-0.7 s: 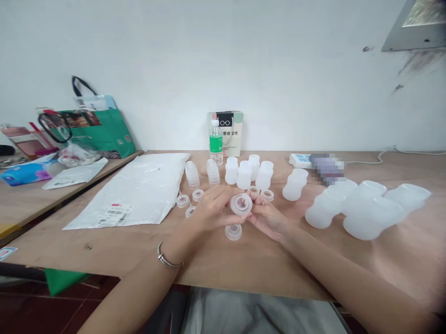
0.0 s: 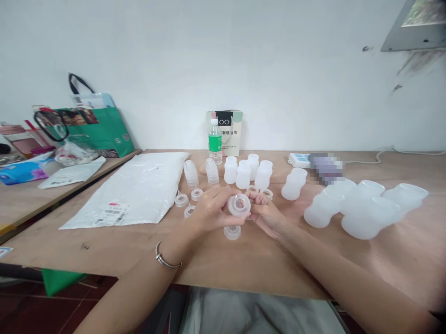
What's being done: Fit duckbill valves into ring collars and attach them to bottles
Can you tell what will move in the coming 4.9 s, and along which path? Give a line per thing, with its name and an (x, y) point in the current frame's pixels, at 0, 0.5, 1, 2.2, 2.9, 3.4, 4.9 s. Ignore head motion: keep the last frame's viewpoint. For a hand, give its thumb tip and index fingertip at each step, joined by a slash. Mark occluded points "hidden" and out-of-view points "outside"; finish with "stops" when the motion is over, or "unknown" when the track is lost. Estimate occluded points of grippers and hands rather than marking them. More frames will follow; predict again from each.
translucent ring collar: (239, 205) (235, 199) (259, 212) (256, 235) stops
clear duckbill valve: (240, 203) (237, 198) (262, 207) (257, 232) stops
translucent ring collar: hidden hidden (253, 191) (254, 190) (239, 199) (243, 199) (239, 202)
clear duckbill valve: (221, 194) (221, 194) (221, 194) (213, 176) (235, 198) (241, 199) (240, 201)
left hand: (248, 214)/(243, 197) (243, 208)/(237, 191) (219, 179)/(223, 178) (217, 177)/(218, 171) (234, 192)/(235, 191) (239, 193)/(236, 188) (245, 211)/(236, 194)
right hand: (242, 205)/(246, 202) (245, 198)/(246, 200) (268, 204)/(270, 202) (258, 188)/(255, 191) (244, 203)/(237, 194) (243, 200)/(239, 195) (243, 201)/(245, 203)

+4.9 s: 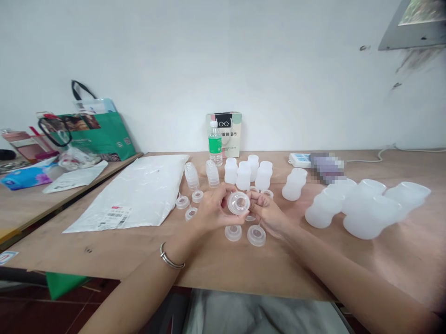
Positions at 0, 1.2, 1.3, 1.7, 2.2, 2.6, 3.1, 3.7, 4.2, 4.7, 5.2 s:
translucent ring collar: (238, 203) (268, 215) stops
clear duckbill valve: (240, 202) (269, 212) stops
translucent ring collar: (267, 195) (267, 195) (267, 195) (265, 196) (255, 184) (243, 193) (245, 191) (242, 192) (244, 190) (243, 192) (238, 200)
clear duckbill valve: hidden hidden hidden (227, 193) (228, 188) (230, 191) (236, 192) (228, 181) (239, 190) (242, 192) (239, 199)
left hand: (245, 212)/(235, 195) (231, 203)/(239, 200) (232, 204)/(238, 202) (228, 207)/(228, 206) (229, 193)/(235, 186) (242, 203)/(233, 185) (240, 199)/(241, 194) (231, 190)/(236, 173) (238, 195)/(238, 190) (243, 202)/(244, 191) (247, 208)/(245, 195)
right hand: (243, 202)/(245, 204) (268, 206)/(271, 207) (267, 194)/(270, 198) (265, 199)/(266, 200) (264, 182)/(257, 183) (251, 190)/(245, 191) (252, 190)/(247, 190) (251, 190)/(247, 191) (252, 188)/(246, 188) (248, 195)/(244, 189) (243, 200)/(241, 200)

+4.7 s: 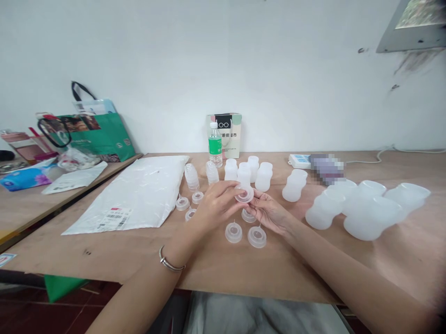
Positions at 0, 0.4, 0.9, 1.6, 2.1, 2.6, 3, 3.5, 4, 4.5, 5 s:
translucent ring collar: (244, 194) (239, 202) (239, 198) (239, 198) (273, 193) hidden hidden hidden (273, 201) stops
clear duckbill valve: (243, 194) (240, 201) (240, 197) (241, 197) (276, 190) hidden hidden hidden (273, 198) stops
translucent ring collar: (253, 194) (253, 194) (253, 194) (253, 194) (253, 194) (253, 194) (254, 196) (242, 185) (239, 194) (240, 199) (238, 206)
clear duckbill valve: hidden hidden hidden hidden hidden hidden (227, 182) (234, 188) (238, 193) (241, 198) (240, 204)
left hand: (244, 203)/(245, 192) (248, 210)/(245, 197) (248, 202)/(243, 190) (247, 205)/(245, 189) (231, 198)/(237, 189) (231, 200)/(232, 194) (226, 186)/(232, 181) (231, 189)/(230, 183) (235, 192)/(231, 176) (247, 210)/(244, 190) (246, 211)/(239, 197)
right hand: (248, 197)/(245, 191) (244, 201)/(242, 201) (246, 197)/(247, 201) (247, 196)/(247, 200) (280, 189)/(279, 188) (262, 191)/(257, 190) (258, 197)/(257, 200) (252, 186)/(244, 184) (248, 192)/(240, 190) (243, 200)/(242, 197) (239, 203)/(241, 202)

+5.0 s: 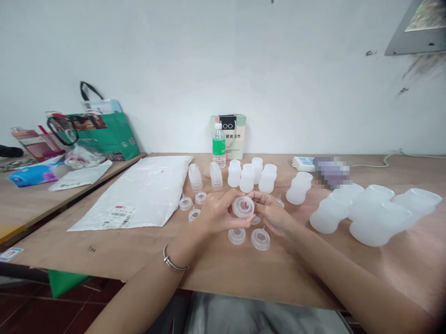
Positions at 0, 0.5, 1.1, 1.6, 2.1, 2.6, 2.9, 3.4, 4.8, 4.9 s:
translucent ring collar: (243, 207) (244, 208) (242, 199) (237, 192) (229, 183) (232, 183) (235, 186) (239, 192) (245, 184) (246, 183)
clear duckbill valve: (244, 205) (245, 206) (246, 197) (239, 189) (229, 179) (230, 180) (232, 184) (236, 189) (243, 179) (243, 179)
frosted plastic bottle: (330, 212) (330, 212) (330, 212) (329, 212) (287, 202) (253, 193) (253, 196) (264, 213) (262, 209) (261, 208)
left hand: (251, 213)/(244, 198) (254, 213)/(243, 201) (246, 210)/(242, 192) (241, 204)/(237, 185) (235, 188)/(231, 173) (235, 185)/(235, 179) (243, 193)/(236, 185) (246, 205)/(252, 186) (227, 180)/(236, 176) (231, 183)/(238, 177)
right hand: (244, 204)/(245, 203) (244, 204)/(248, 203) (259, 199)/(256, 194) (329, 211)/(333, 206) (282, 206)/(296, 184) (246, 202)/(250, 186) (245, 205)/(253, 190) (251, 204)/(254, 202) (256, 198)/(256, 195) (255, 198)/(256, 195)

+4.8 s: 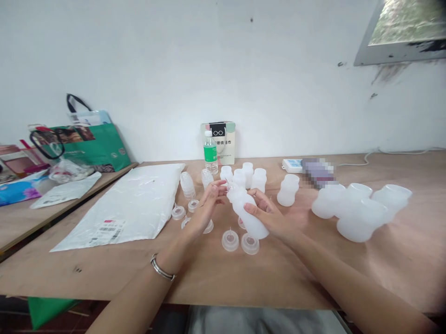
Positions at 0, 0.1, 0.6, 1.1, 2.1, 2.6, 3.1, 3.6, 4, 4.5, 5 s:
translucent ring collar: (235, 190) (235, 190) (225, 187) (219, 184) (230, 197) (299, 134) (290, 149) (282, 163) stops
clear duckbill valve: (232, 186) (232, 185) (221, 183) (215, 181) (228, 193) (302, 132) (292, 146) (282, 159) stops
ring collar with valve: (230, 240) (230, 240) (230, 240) (230, 240) (230, 240) (230, 240) (230, 240) (230, 240) (230, 227) (226, 197) (233, 201)
frosted plastic bottle: (249, 214) (249, 214) (241, 205) (241, 200) (244, 214) (283, 145) (278, 175) stops
frosted plastic bottle: (288, 190) (288, 190) (288, 190) (288, 190) (288, 190) (288, 190) (288, 190) (288, 190) (281, 191) (249, 203) (258, 208)
left hand: (217, 187)/(226, 183) (220, 191)/(228, 184) (224, 191)/(227, 187) (216, 187)/(222, 181) (233, 205)/(235, 194) (223, 193)/(227, 184) (234, 204)/(239, 197) (239, 256)/(238, 224) (238, 238)/(235, 224) (235, 202)/(229, 190) (239, 212)/(239, 195)
right hand: (244, 204)/(245, 200) (243, 204)/(245, 201) (238, 219)/(246, 194) (244, 207)/(249, 194) (232, 218)/(231, 195) (280, 140)/(294, 129) (269, 168)/(278, 160) (280, 170)/(296, 158) (274, 192)/(290, 181) (253, 213)/(250, 191) (257, 217)/(259, 199)

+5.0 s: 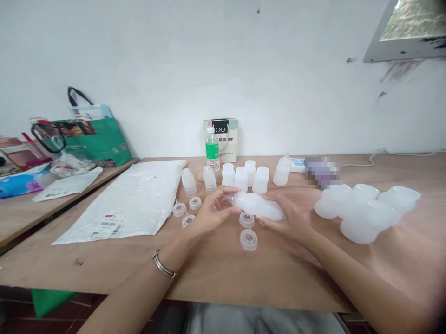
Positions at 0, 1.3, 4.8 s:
ring collar with valve: (236, 199) (234, 195) (299, 168)
frosted plastic bottle: (261, 207) (259, 202) (297, 177)
right hand: (260, 216)/(262, 198) (262, 211)/(262, 194) (273, 219)/(270, 208)

